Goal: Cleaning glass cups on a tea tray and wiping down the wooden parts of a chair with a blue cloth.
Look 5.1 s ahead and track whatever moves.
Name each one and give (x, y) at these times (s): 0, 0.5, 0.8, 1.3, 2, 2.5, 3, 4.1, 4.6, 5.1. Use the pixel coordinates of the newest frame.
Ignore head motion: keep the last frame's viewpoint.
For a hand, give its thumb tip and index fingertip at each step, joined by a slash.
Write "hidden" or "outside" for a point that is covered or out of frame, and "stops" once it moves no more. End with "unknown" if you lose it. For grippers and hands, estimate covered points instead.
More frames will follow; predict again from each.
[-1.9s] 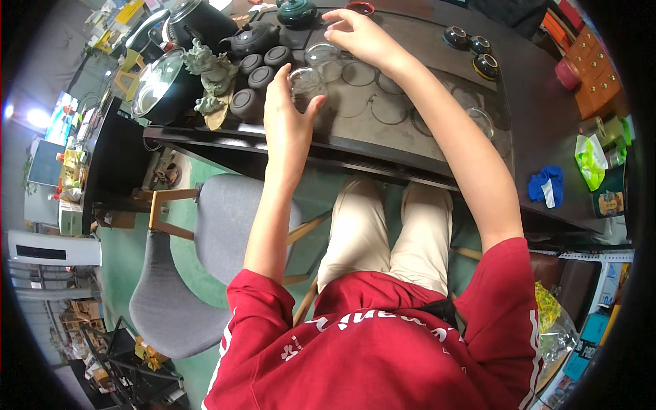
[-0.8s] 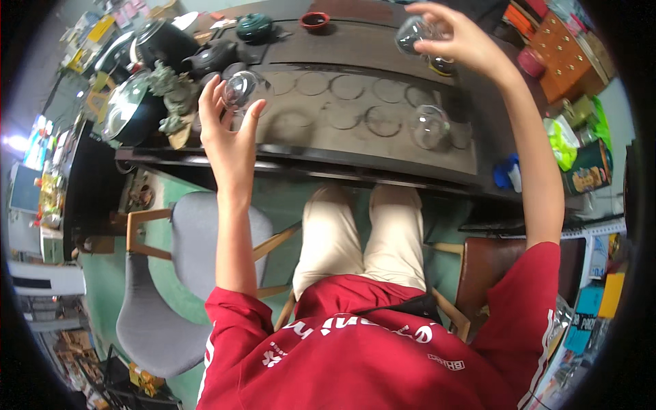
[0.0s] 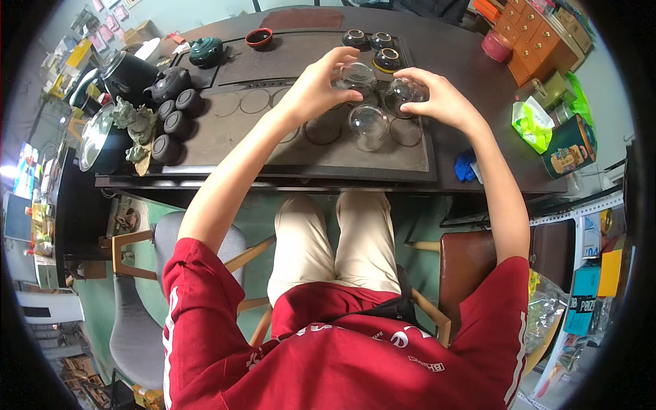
clear glass cup: (356, 81) (364, 86) stops
clear glass cup: (368, 127) (368, 127) (368, 127) (368, 127) (370, 127) (434, 67) (372, 130) (411, 116) (413, 127) (412, 126)
right hand: (404, 108)/(396, 75) (405, 109)/(397, 76) (404, 109)/(397, 76) (402, 106)/(398, 70) (359, 141)/(368, 99) (428, 76)/(453, 39) (367, 146)/(372, 97) (403, 134)/(412, 87) (408, 142)/(416, 100) (404, 141)/(416, 106)

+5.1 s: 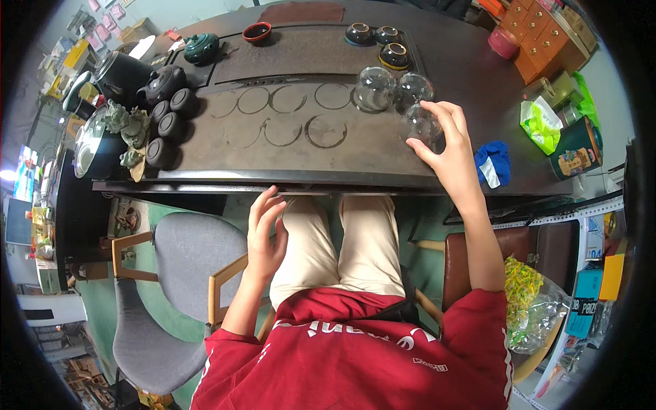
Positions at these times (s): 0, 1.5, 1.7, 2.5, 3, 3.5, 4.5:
blue cloth with white tag: (492, 164) (492, 164) (492, 164) (482, 170) (467, 138) (463, 165) (452, 98)
right hand: (412, 143)/(425, 106) (371, 95)/(369, 66) (369, 93)/(368, 64) (481, 179)/(487, 155) (462, 144)/(464, 127) (459, 172)/(457, 156) (437, 106)/(435, 96)

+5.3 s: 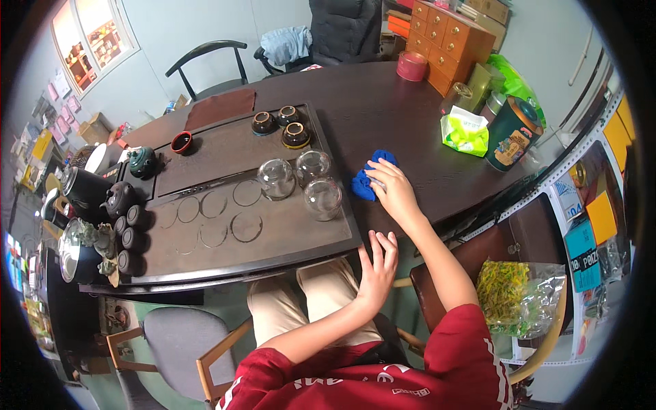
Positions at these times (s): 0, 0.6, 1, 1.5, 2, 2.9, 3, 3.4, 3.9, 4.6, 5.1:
blue cloth with white tag: (373, 175) (381, 173) (387, 183) (394, 204) (398, 191) (393, 194) (391, 193) (388, 204) (390, 202) (397, 195) (421, 174)
right hand: (372, 183)/(368, 173) (379, 179)/(377, 169) (385, 189)/(383, 179) (393, 211)/(390, 198) (500, 177)/(473, 141) unknown

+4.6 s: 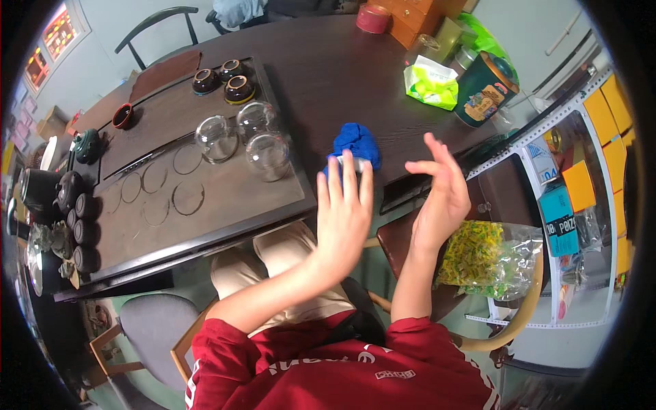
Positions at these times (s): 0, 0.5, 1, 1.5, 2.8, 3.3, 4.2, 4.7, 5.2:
blue cloth with white tag: (355, 150) (382, 127) (331, 127) (327, 152) (340, 158) (341, 157) (335, 151) (350, 159) (339, 177)
left hand: (359, 199)/(360, 163) (354, 230)/(351, 197) (349, 226)/(345, 197) (350, 227)/(348, 195) (353, 226)/(350, 195) (391, 165)/(377, 193) (346, 141)/(358, 177) (354, 121)/(365, 154) (355, 130)/(365, 165)
right hand: (430, 171)/(429, 134) (380, 134)/(385, 125) (331, 136)/(332, 120) (333, 163)/(322, 145) (340, 106)/(360, 140) (325, 92)/(350, 117) (349, 102)/(358, 134) (394, 114)/(388, 141) (392, 123)/(387, 151)

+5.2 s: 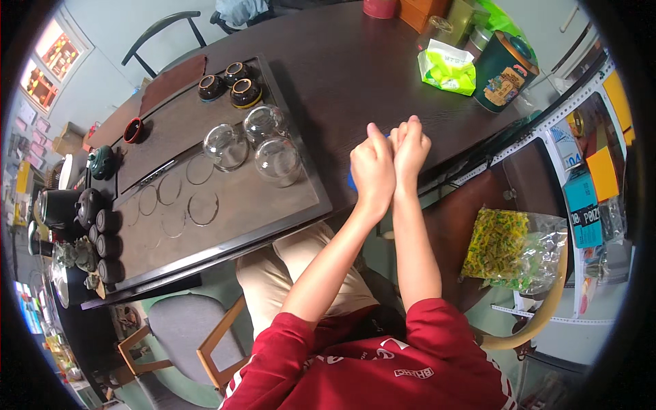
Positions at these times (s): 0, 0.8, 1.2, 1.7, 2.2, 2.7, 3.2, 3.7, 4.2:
blue cloth with white tag: (359, 174) (366, 162) (360, 160) (352, 157) (341, 173) (347, 169) (354, 164) (354, 158) (348, 166)
left hand: (372, 125)/(385, 160) (386, 112)/(398, 139) (362, 137)/(376, 167) (365, 134)/(378, 160) (363, 117)/(373, 139) (366, 124)/(372, 145) (371, 146)/(375, 167) (369, 139)/(374, 160) (374, 121)/(379, 143)
right hand: (411, 115)/(407, 145) (411, 103)/(411, 129) (391, 121)/(389, 154) (388, 119)/(388, 151) (380, 104)/(381, 130) (379, 105)/(383, 133) (380, 123)/(389, 155) (380, 117)/(385, 148) (387, 103)/(391, 130)

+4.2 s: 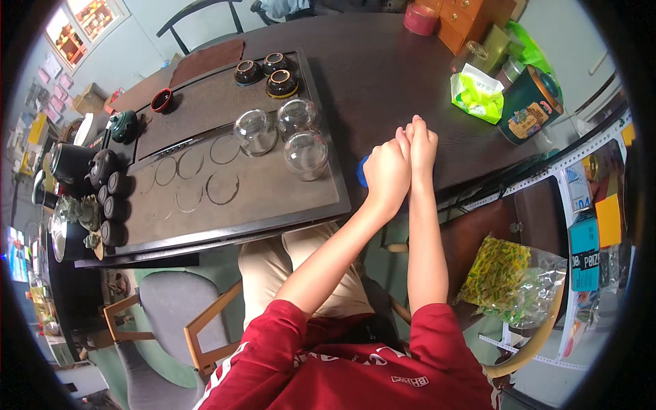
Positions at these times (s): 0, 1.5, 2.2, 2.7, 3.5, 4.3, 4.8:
blue cloth with white tag: (369, 171) (384, 163) (410, 160) (226, 306) (200, 318) (213, 291) (204, 296)
left hand: (401, 133)/(401, 154) (408, 158)/(403, 180) (234, 339)/(245, 352) (223, 405)/outside (214, 340)/(204, 342) (207, 309)/(208, 323) (200, 316)/(199, 331)
right hand: (416, 117)/(415, 144) (436, 120)/(429, 145) (418, 165)/(419, 157) (231, 302)/(215, 298) (185, 315)/(192, 312) (203, 283)/(207, 292) (195, 285)/(198, 295)

